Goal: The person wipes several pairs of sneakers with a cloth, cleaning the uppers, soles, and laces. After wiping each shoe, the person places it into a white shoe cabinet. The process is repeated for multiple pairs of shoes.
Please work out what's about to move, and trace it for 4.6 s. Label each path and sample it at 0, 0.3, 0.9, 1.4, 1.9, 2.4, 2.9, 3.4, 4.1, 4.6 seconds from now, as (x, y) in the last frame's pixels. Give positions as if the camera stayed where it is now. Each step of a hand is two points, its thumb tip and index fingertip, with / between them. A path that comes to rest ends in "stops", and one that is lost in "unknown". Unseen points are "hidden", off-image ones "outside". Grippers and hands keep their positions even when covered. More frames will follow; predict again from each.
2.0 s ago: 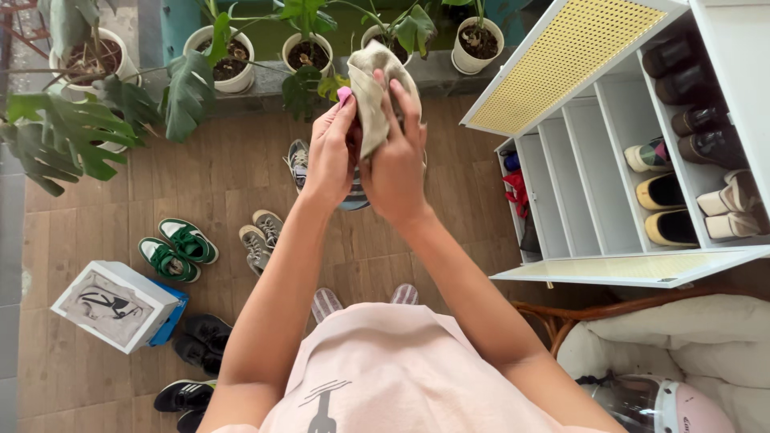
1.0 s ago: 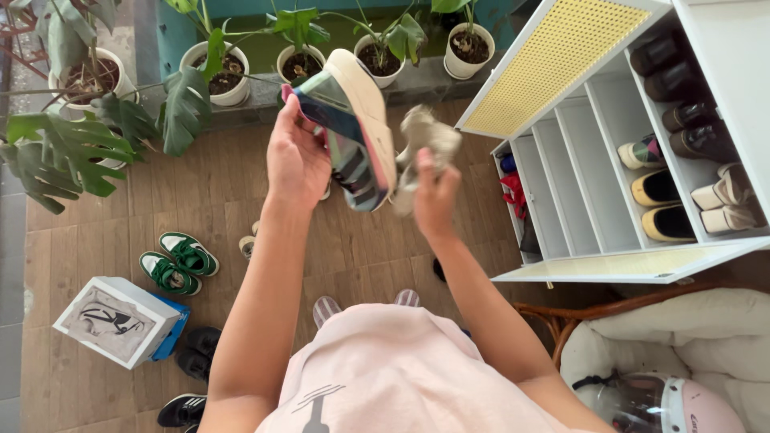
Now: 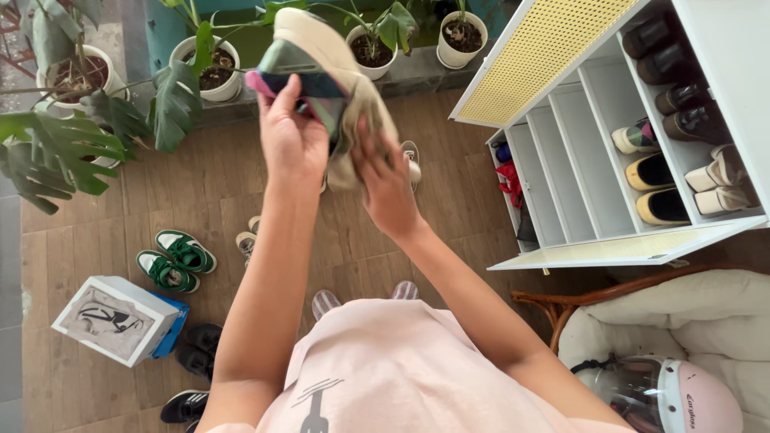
beige cleaning cloth: (361, 126) (379, 104) (372, 104) (346, 110) (410, 170) (433, 155) (451, 177) (399, 169) (405, 138) (487, 194)
green and navy sneaker with pink heel tab: (310, 82) (328, 92) (331, 80) (310, 83) (339, 98) (382, 108) (379, 138) (363, 165) (326, 132) (482, 125)
left hand: (291, 80)/(275, 60) (306, 88)/(289, 66) (318, 96)/(299, 70) (295, 99)/(278, 83) (291, 87)/(284, 74) (360, 83)/(355, 64) (362, 116)/(367, 114) (371, 152)/(361, 151) (351, 199)/(351, 181) (456, 171)/(465, 161)
right hand: (365, 173)/(348, 139) (389, 130)/(388, 94) (394, 133)/(383, 97) (363, 148)/(356, 101) (413, 192)/(409, 160) (449, 186)/(447, 149) (468, 168)/(462, 152) (412, 171)/(399, 150) (416, 133)/(407, 132) (498, 171)/(487, 169)

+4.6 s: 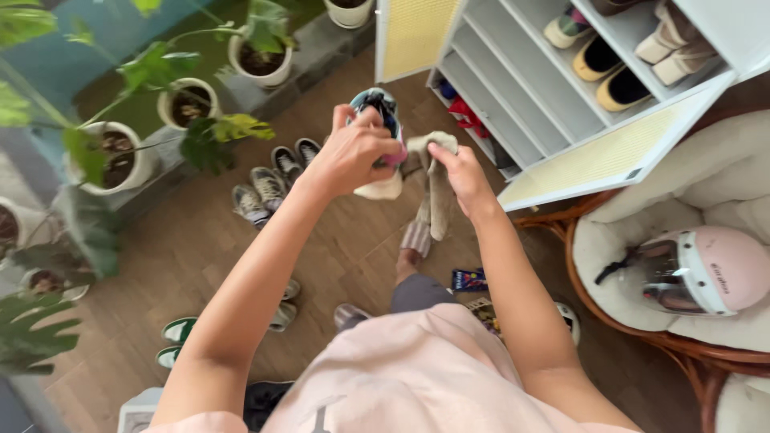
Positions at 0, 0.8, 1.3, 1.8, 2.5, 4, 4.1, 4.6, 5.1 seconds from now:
beige cleaning cloth: (433, 174) (545, 96) (553, 69) (549, 69) (403, 119) (341, 207) (341, 208) hidden hidden
green and navy sneaker with pink heel tab: (377, 138) outside (554, 3) (538, 0) outside stops
white running shoe with black stripes: (269, 189) (269, 189) (269, 189) (269, 189) (269, 189) (276, 187) (279, 195) (295, 174) (309, 163)
white sock with dark stripes: hidden hidden hidden hidden (285, 149) (281, 197) (279, 199) (282, 184) (295, 171)
left hand: (388, 173)/(391, 160) (510, 43)/(524, 34) (526, 35)/(545, 30) (536, 48)/(556, 25) (402, 129)/(399, 135) (289, 209)/(287, 202) (290, 212)/(286, 202) (305, 216)/(304, 204) (307, 207)/(309, 196)
right hand: (433, 147)/(422, 149) (557, 69)/(573, 71) (563, 44)/(575, 46) (557, 51)/(586, 54) (416, 103)/(413, 100) (346, 198)/(346, 198) (345, 195)/(343, 200) (307, 201)/(306, 188) (315, 187)/(323, 179)

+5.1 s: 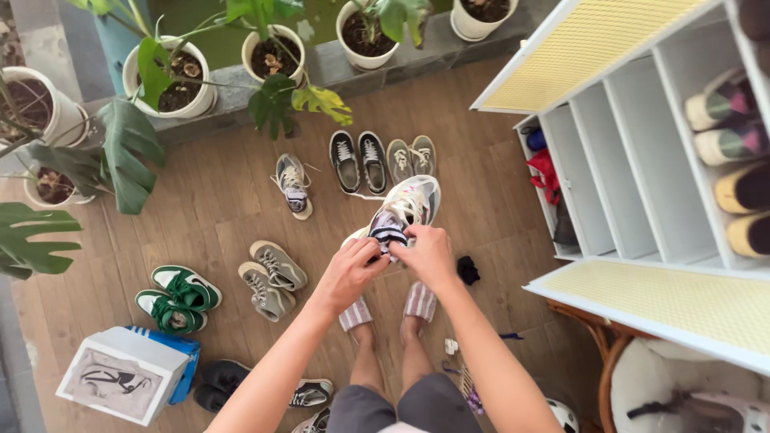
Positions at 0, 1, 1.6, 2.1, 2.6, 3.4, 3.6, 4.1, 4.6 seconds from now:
beige cleaning cloth: hidden (460, 267) (456, 307) (518, 338) (496, 342) hidden hidden hidden (593, 374)
white running shoe with black stripes: (399, 214) (376, 228) (451, 257) (514, 293) (486, 266) (525, 288) (533, 288) (509, 288) (461, 245)
white sock with dark stripes: (387, 231) (378, 285) (461, 264) (561, 306) (514, 305) (533, 357) (544, 386) outside outside
left hand: (378, 270)/(387, 259) (366, 264)/(376, 251) (434, 297)/(456, 292) (500, 298)/(515, 295) (472, 285)/(483, 285) (511, 341)/(530, 334) (540, 383)/(538, 371) (491, 304)/(478, 290) (451, 272)/(443, 262)
right hand: (392, 243)/(404, 234) (463, 227)/(451, 219) (447, 258)/(448, 265) (563, 319)/(551, 309) (507, 315)/(509, 311) (541, 295)/(548, 294) (551, 312)/(562, 312) (513, 347)/(526, 353) (577, 344)/(579, 327)

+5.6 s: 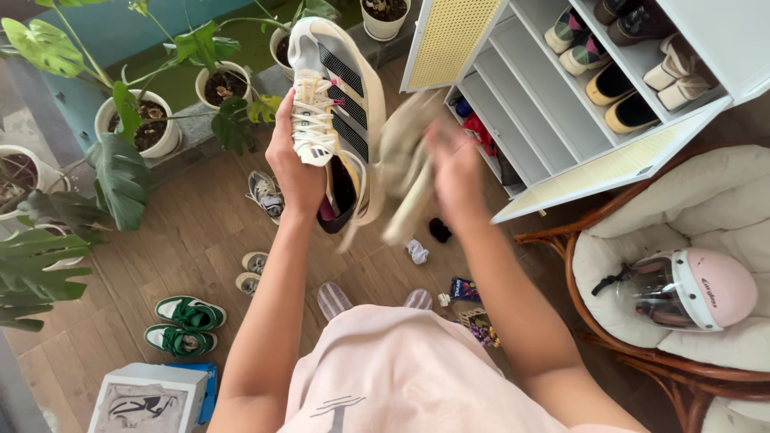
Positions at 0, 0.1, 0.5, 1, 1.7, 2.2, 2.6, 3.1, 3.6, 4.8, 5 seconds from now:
beige cleaning cloth: (407, 156) (442, 116) (374, 105) (413, 101) (377, 82) (348, 200) (343, 135) (396, 145) (421, 175) (387, 119) (417, 139)
white running shoe with black stripes: (334, 120) (347, 125) (336, 96) (358, 107) (303, 96) (267, 95) (288, 82) (316, 100) (354, 118) (357, 167) (363, 165)
left hand: (322, 127)/(295, 85) (333, 125)/(309, 84) (330, 115)/(300, 79) (342, 119)/(314, 80) (274, 96)/(242, 71) (245, 103)/(210, 87) (287, 95)/(243, 81) (308, 110)/(279, 87) (367, 128)/(326, 89) (367, 131)/(372, 117) (354, 126)/(351, 116)
right hand: (426, 126)/(424, 115) (485, 78)/(469, 76) (368, 147)/(371, 99) (421, 68)/(407, 71) (374, 95)/(375, 77) (354, 211)/(349, 185) (334, 162)/(343, 120) (375, 167)/(395, 115) (389, 165)/(412, 148) (387, 152)/(376, 119) (430, 131)/(419, 124)

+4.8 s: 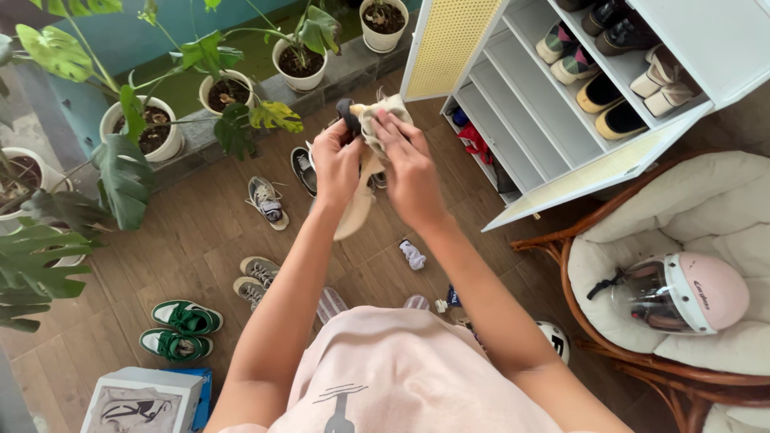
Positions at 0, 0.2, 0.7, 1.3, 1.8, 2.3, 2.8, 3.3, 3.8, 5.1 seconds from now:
beige cleaning cloth: (385, 120) (414, 141) (360, 119) (361, 133) (364, 158) (357, 149) (356, 125) (331, 85) (402, 159) (353, 134)
white running shoe with black stripes: (356, 168) (362, 167) (333, 129) (309, 114) (299, 110) (298, 107) (302, 109) (309, 118) (275, 78) (319, 111)
left hand: (366, 133)/(371, 121) (353, 129)/(350, 120) (312, 110)/(323, 103) (276, 100)/(292, 87) (232, 94)/(251, 74) (225, 97)/(239, 75) (259, 98)/(276, 79) (285, 108)/(297, 90) (179, 77)/(197, 47) (291, 68)/(310, 77)
right hand: (385, 152)/(374, 120) (426, 133)/(416, 127) (366, 176)/(353, 140) (358, 164)/(355, 128) (372, 160)/(358, 133) (369, 175)/(350, 157) (346, 160)/(354, 113) (357, 114)/(337, 81) (413, 172)/(400, 152) (343, 164)/(348, 104)

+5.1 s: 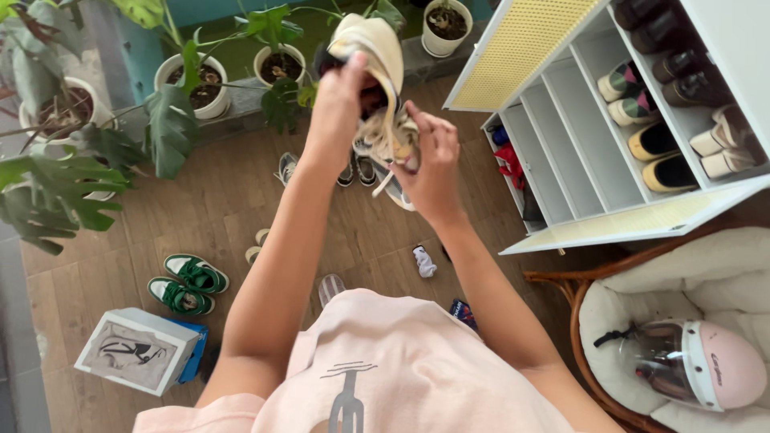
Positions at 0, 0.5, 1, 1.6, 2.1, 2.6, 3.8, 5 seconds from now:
beige cleaning cloth: (405, 135) (359, 128) (357, 94) (374, 67) (440, 62) (376, 158) (427, 101) (435, 76)
white running shoe with black stripes: (375, 106) (328, 127) (302, 121) (303, 123) (338, 108) (345, 92) (332, 131) (362, 101)
left hand: (358, 59)/(373, 70) (327, 93)/(330, 117) (305, 88)/(318, 120) (286, 89)/(308, 96) (302, 97)/(325, 96) (299, 101)/(319, 88) (359, 164)/(359, 162) (343, 91)/(368, 85)
right hand: (389, 162)/(407, 103) (379, 150)/(370, 120) (361, 121)/(359, 94) (378, 105)/(378, 76) (453, 69)/(448, 55) (391, 142)/(387, 141) (420, 106)/(418, 105) (416, 112)/(410, 99)

